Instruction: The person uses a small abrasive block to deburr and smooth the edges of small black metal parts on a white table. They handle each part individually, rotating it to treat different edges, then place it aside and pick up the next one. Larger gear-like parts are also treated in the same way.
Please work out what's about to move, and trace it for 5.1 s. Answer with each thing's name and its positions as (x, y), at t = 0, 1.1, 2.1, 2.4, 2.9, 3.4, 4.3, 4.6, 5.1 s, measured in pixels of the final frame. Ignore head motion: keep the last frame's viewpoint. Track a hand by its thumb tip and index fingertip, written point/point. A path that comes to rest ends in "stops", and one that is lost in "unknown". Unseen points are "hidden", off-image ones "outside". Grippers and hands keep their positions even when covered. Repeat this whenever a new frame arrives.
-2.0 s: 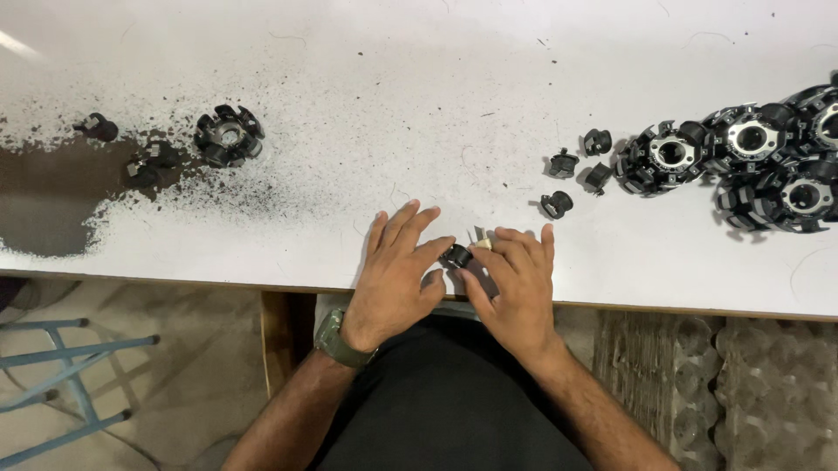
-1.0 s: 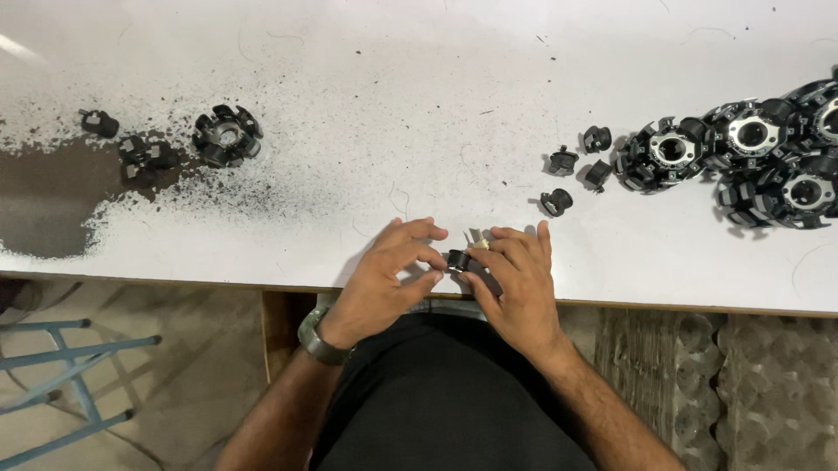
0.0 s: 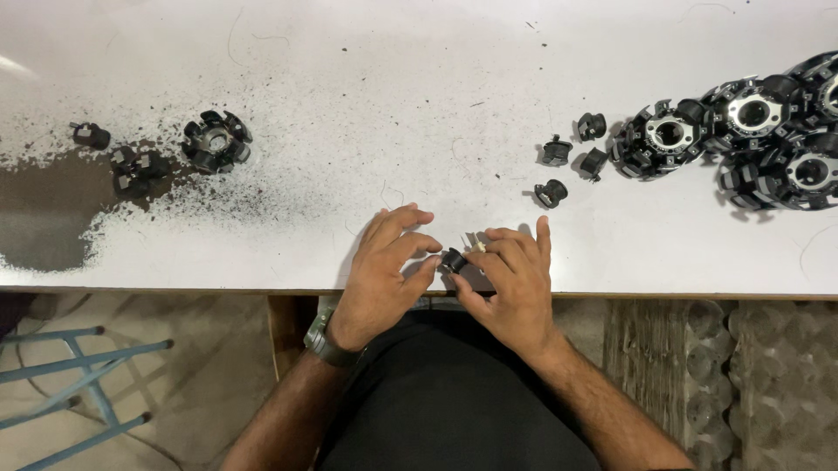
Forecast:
small abrasive block tool with cream wrap: (477, 245) (469, 247) (471, 243) (474, 278) (469, 282) (468, 284) (572, 255) (568, 250) (534, 235)
small black metal part: (453, 260) (452, 262) (449, 265) (454, 259) (455, 256) (456, 257) hidden hidden (541, 109)
left hand: (436, 262)/(437, 249) (438, 271)/(438, 261) (429, 264)/(432, 264) (440, 265)/(441, 263) (442, 263)/(442, 262) (443, 263)/(443, 262) (572, 225)/(584, 144) (624, 119)/(638, 65) (433, 269)/(429, 207)
right hand: (455, 279)/(467, 257) (455, 282)/(463, 260) (461, 283)/(465, 257) (470, 288)/(476, 269) (464, 288)/(466, 275) (462, 286)/(463, 274) (572, 267)/(593, 256) (562, 262)/(585, 250) (532, 241)/(541, 224)

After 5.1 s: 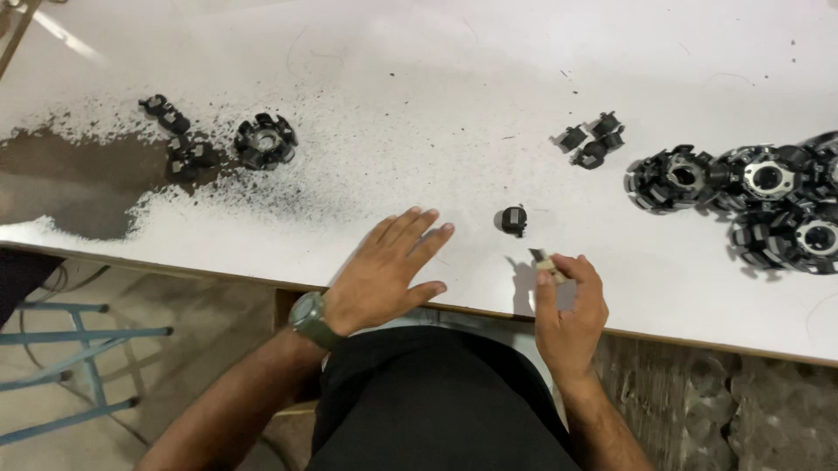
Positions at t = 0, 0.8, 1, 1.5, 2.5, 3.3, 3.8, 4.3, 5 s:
small abrasive block tool with cream wrap: (546, 267) (500, 247) (509, 249) (523, 250) (493, 261) (491, 279) (486, 286) stops
black gear-like part with silver hub: (264, 141) (264, 141) (281, 143) (402, 193) (447, 260) (444, 273) stops
left hand: (444, 287)/(449, 227) (294, 192)/(220, 150) (322, 153)/(252, 136) (427, 218)/(394, 144) (471, 276)/(439, 248) (446, 275)/(442, 263) (449, 276)/(447, 264) (446, 281)/(446, 268) (447, 283)/(447, 267)
right hand: (543, 273)/(554, 258) (504, 255)/(509, 236) (507, 256)/(512, 236) (519, 257)/(528, 240) (487, 264)/(497, 244) (478, 279)/(485, 263) (473, 287)/(481, 272) (469, 288)/(473, 275) (468, 286)/(475, 274)

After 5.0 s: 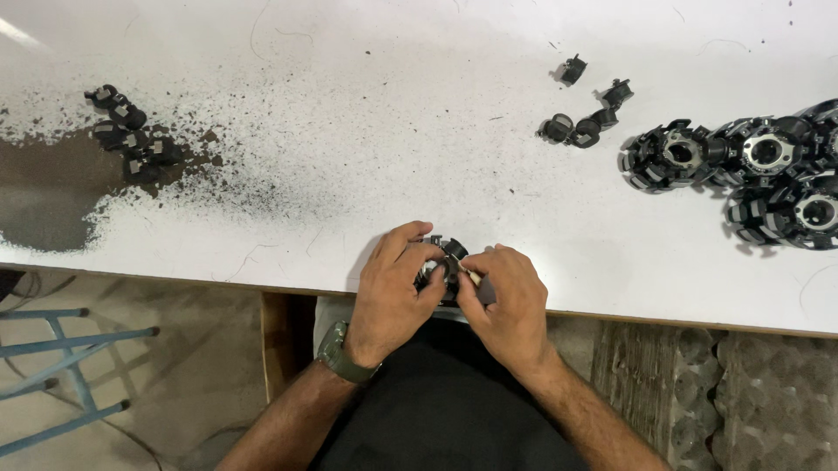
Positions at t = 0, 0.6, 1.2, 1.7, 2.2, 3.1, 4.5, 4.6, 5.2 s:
left hand: (439, 273)/(438, 257) (440, 268)/(437, 257) (439, 269)/(437, 261) (435, 268)/(433, 260) (420, 266)/(413, 254) (421, 263)/(426, 249) (434, 279)/(437, 256) (436, 261)/(437, 244) (426, 262)/(425, 250)

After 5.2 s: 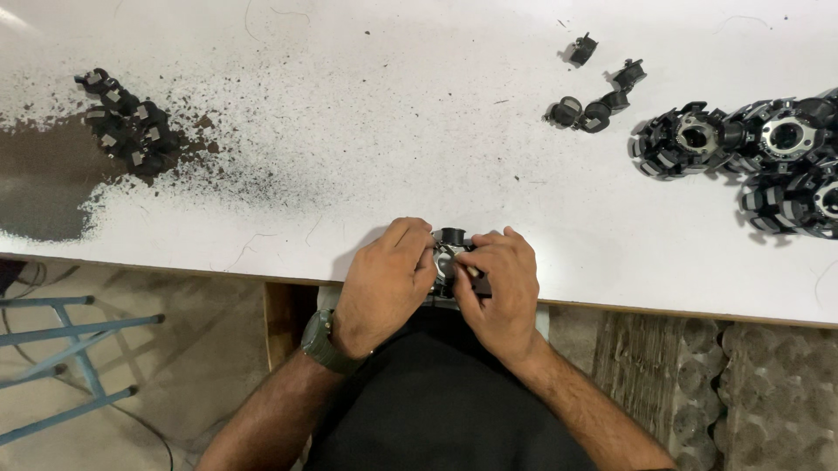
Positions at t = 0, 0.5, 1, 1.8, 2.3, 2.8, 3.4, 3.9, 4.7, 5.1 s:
small abrasive block tool with cream wrap: (474, 275) (470, 272) (475, 267) (685, 113) (767, 94) (620, 153) (441, 224) (586, 204) (467, 252) (470, 223)
black gear-like part with silver hub: (449, 262) (444, 263) (452, 263) (685, 132) (741, 122) (799, 101) (830, 95) stops
small black metal part: hidden hidden hidden hidden hidden hidden hidden hidden (415, 232) (444, 240)
bunch of small black metal parts: (130, 124) (130, 124) (130, 124) (130, 124) (130, 124) (130, 124) (219, 129) (480, 171) (466, 171) (466, 171)
stack of black gear-like parts: (678, 141) (678, 141) (678, 141) (668, 146) (724, 134) (787, 111) (801, 111) stops
left hand: (428, 252)/(428, 239) (425, 259)/(427, 241) (415, 254)/(414, 252) (312, 243)/(308, 233) (187, 278)/(186, 278) (153, 274)/(97, 257) (287, 151)/(253, 104) (493, 219)/(494, 167) (425, 245)/(411, 222) (430, 250)/(414, 227)
right hand: (457, 268)/(462, 256) (456, 267)/(461, 255) (464, 265)/(464, 253) (651, 156)/(674, 136) (724, 136)/(747, 119) (760, 113)/(793, 76) (428, 281)/(422, 239) (584, 225)/(575, 210) (462, 282)/(461, 258) (445, 260)/(457, 232)

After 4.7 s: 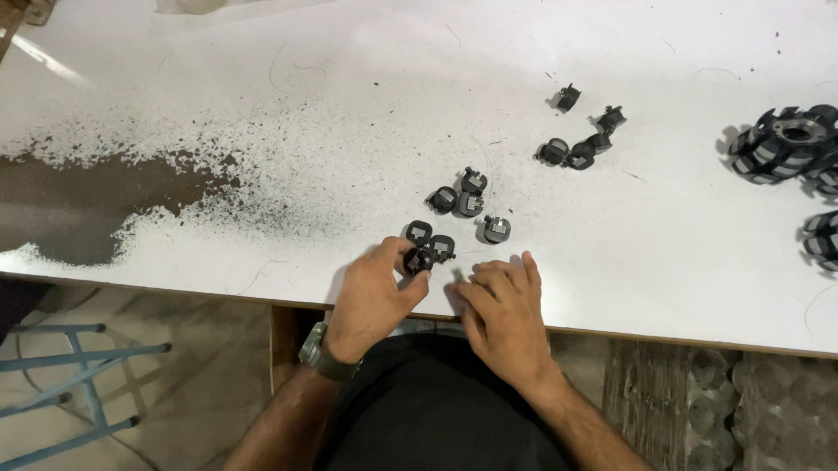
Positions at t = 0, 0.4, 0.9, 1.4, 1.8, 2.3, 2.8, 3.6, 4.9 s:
small abrasive block tool with cream wrap: (466, 280) (469, 252) (496, 272) (510, 281) (494, 325) (490, 330) (489, 330) (494, 310) (491, 282)
small black metal part: (416, 260) (444, 269) (477, 293) (477, 293) (475, 295) (475, 294) (473, 293) (474, 291) (470, 299)
left hand: (426, 273)/(413, 251) (430, 277)/(416, 255) (456, 306)/(470, 276) (459, 313)/(460, 296) (462, 310)/(461, 297) (459, 311)/(460, 303) (461, 306)/(459, 299) (452, 305)/(450, 287) (455, 300)/(452, 293)
right hand: (462, 310)/(461, 285) (446, 288)/(456, 260) (473, 310)/(488, 284) (488, 311)/(500, 291) (484, 322)/(491, 311) (480, 325)/(486, 315) (481, 325)/(485, 316) (485, 318)/(479, 310) (468, 317)/(481, 295)

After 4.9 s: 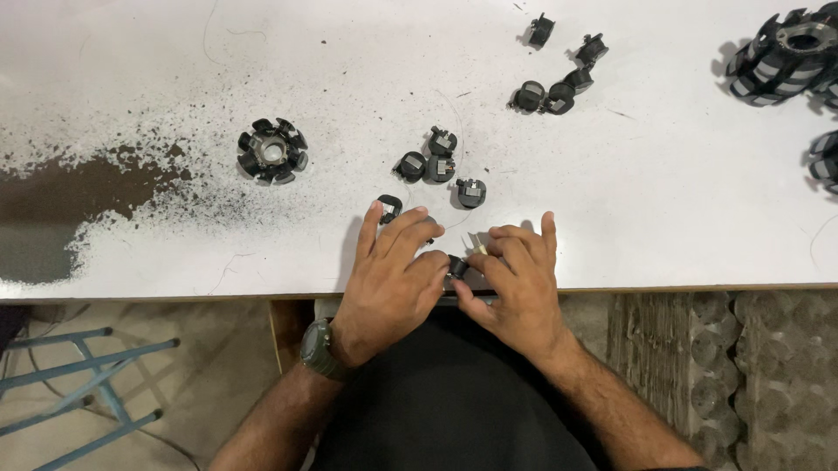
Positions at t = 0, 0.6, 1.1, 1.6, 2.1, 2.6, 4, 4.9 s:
small abrasive block tool with cream wrap: (479, 247) (480, 295) (480, 294) (532, 242) (500, 235) (488, 247) (486, 296) (483, 295)
small black metal part: (457, 268) (465, 266) (468, 262) (516, 222) (506, 215) stops
small black metal part: (422, 228) (422, 228) (422, 228) (427, 224) (464, 246) (458, 263) stops
left hand: (442, 271)/(438, 265) (449, 278)/(445, 276) (454, 274)/(452, 275) (436, 239)/(407, 237) (455, 265)/(458, 233) (445, 284)/(444, 269) (450, 276)/(448, 272) (458, 275)/(452, 272)
right hand: (459, 285)/(469, 262) (475, 300)/(477, 285) (481, 292)/(479, 284) (528, 248)/(529, 236) (488, 273)/(483, 243) (467, 281)/(481, 263) (475, 291)/(478, 280) (473, 292)/(476, 280)

